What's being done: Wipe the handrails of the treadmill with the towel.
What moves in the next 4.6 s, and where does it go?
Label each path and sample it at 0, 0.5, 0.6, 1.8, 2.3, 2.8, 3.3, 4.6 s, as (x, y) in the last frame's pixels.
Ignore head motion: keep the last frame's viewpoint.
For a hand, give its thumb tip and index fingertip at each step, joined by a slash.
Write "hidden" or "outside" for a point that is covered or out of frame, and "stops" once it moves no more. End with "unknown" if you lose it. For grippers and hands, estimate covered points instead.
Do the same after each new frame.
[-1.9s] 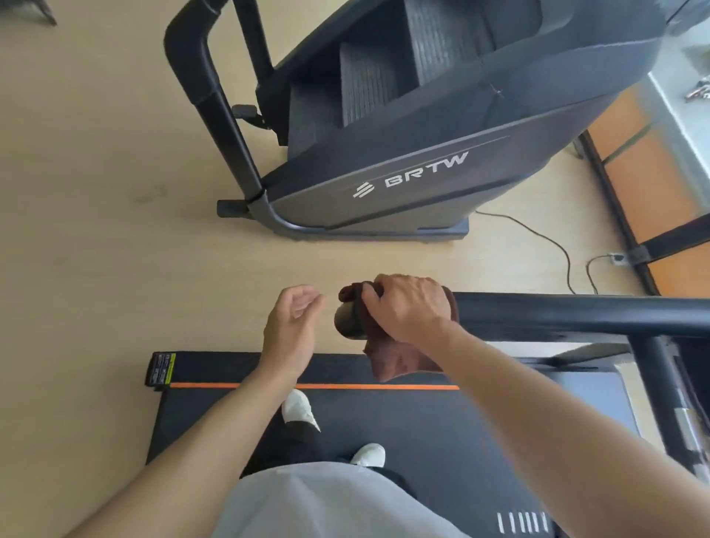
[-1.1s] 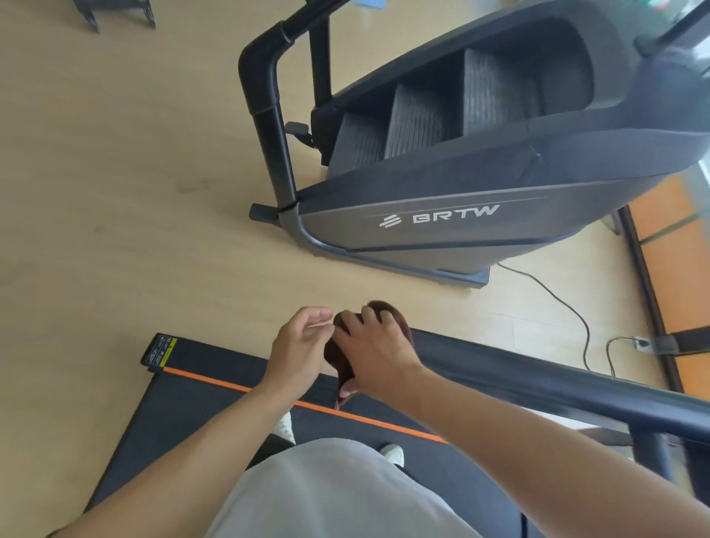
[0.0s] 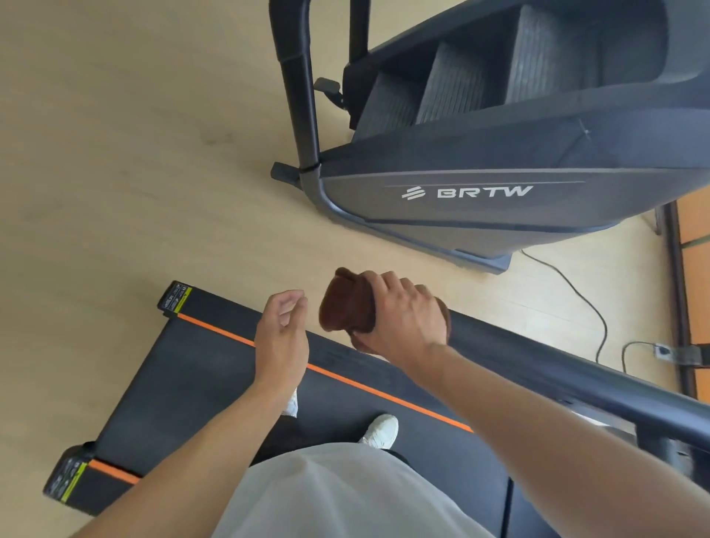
brown towel: (361, 308) (379, 314) (409, 323) outside (708, 423) outside outside outside
left hand: (301, 298)/(305, 293) (382, 268)/(388, 256) (420, 284)/(428, 270) (708, 418)/outside (688, 397)/outside outside outside (703, 395)/outside
right hand: (355, 327)/(368, 287) (363, 335)/(381, 279) (399, 342)/(415, 291) outside outside/(702, 399) outside outside outside

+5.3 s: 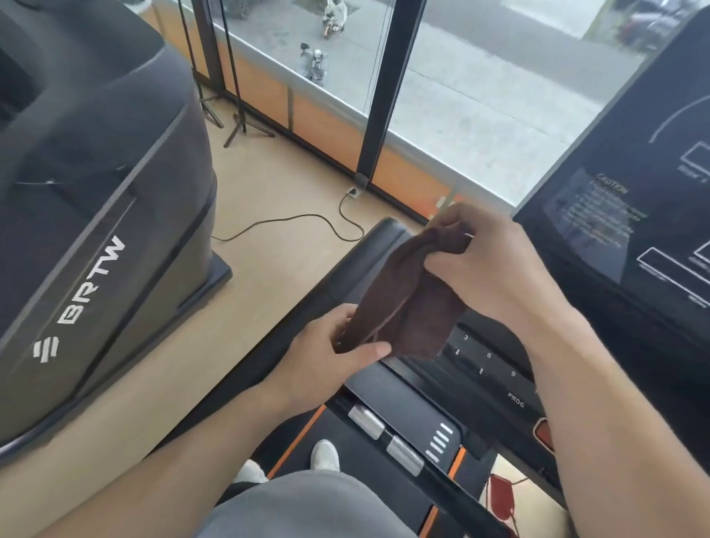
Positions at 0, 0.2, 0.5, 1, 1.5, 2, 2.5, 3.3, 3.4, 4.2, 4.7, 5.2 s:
brown towel: (408, 300) (410, 329) (401, 305) (396, 311) (394, 308) (349, 279) (402, 252) (259, 364) (269, 372) (388, 256) (274, 362) outside
left hand: (382, 348)/(378, 325) (365, 333)/(361, 310) (345, 337)/(346, 327) (339, 344)/(342, 338) (324, 355)/(327, 352) (310, 349)/(312, 344) (259, 358)/(260, 352) (234, 348)/(236, 341) (243, 342)/(244, 337) (219, 376)/(219, 370) (111, 456)/(117, 442) outside
right hand: (435, 251)/(426, 232) (416, 267)/(438, 223) (394, 301)/(395, 291) (389, 301)/(391, 312) (385, 300)/(394, 306) (330, 288)/(335, 275) (418, 216)/(427, 236) (218, 368)/(252, 367) (230, 360)/(259, 353) (376, 220)/(392, 217) (238, 346)/(249, 341) outside

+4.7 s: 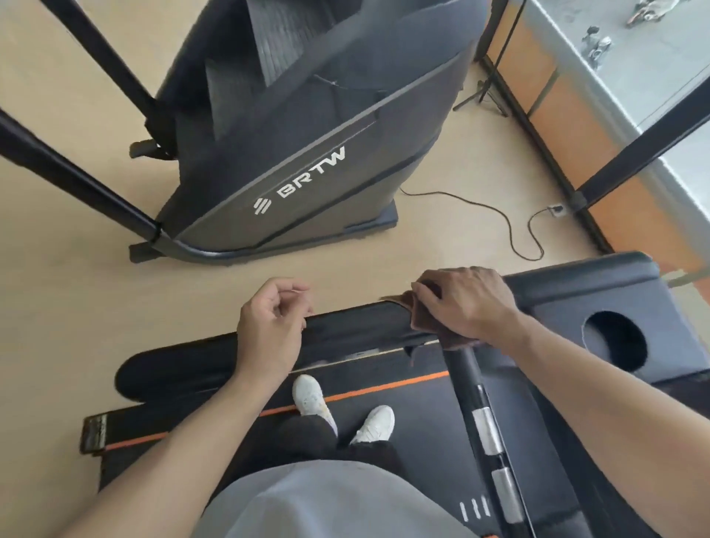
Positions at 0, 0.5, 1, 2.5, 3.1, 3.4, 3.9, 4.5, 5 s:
brown towel: (430, 316) (185, 363) (133, 388) (449, 439) (474, 487) outside outside outside outside
left hand: (300, 299)/(309, 293) (103, 346)/(106, 340) (68, 332)/(61, 326) outside outside outside outside outside outside
right hand: (414, 282)/(418, 284) (167, 416)/(186, 334) (154, 401)/(111, 370) (454, 417)/(488, 415) (514, 527)/(507, 480) outside outside outside outside

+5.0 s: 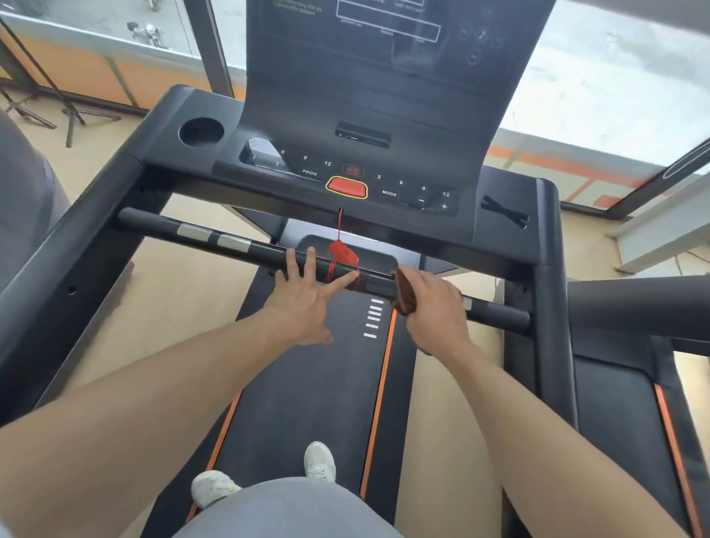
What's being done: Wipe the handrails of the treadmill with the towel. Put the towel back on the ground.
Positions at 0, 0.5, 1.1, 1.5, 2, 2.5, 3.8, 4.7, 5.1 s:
brown towel: (408, 295) (465, 324) outside outside hidden hidden hidden hidden hidden
left hand: (334, 333)/(354, 262) (337, 321)/(350, 263) outside/(126, 536) outside unknown
right hand: (416, 313)/(404, 268) (473, 348)/(463, 311) outside outside unknown

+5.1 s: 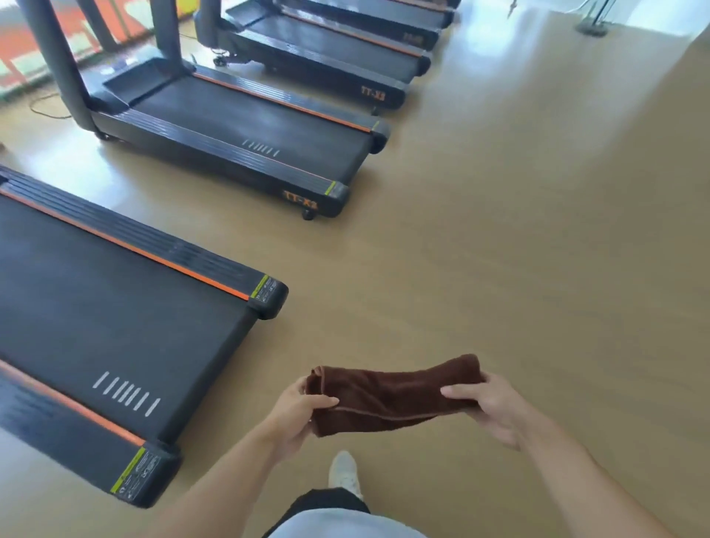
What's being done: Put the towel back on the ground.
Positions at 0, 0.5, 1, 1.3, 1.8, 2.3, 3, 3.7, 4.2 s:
brown towel: (394, 396) (433, 219) (437, 112) (442, 67) (443, 30) (400, 3) outside outside outside
left hand: (337, 408)/(335, 389) (372, 226)/(383, 220) (397, 126)/(402, 119) (420, 65)/(418, 69) (428, 40)/(423, 38) (403, 25)/(397, 29) outside outside outside
right hand: (443, 395)/(441, 380) (475, 213)/(472, 209) (464, 103)/(462, 104) (462, 64)/(460, 65) (456, 21)/(453, 23) outside outside outside outside

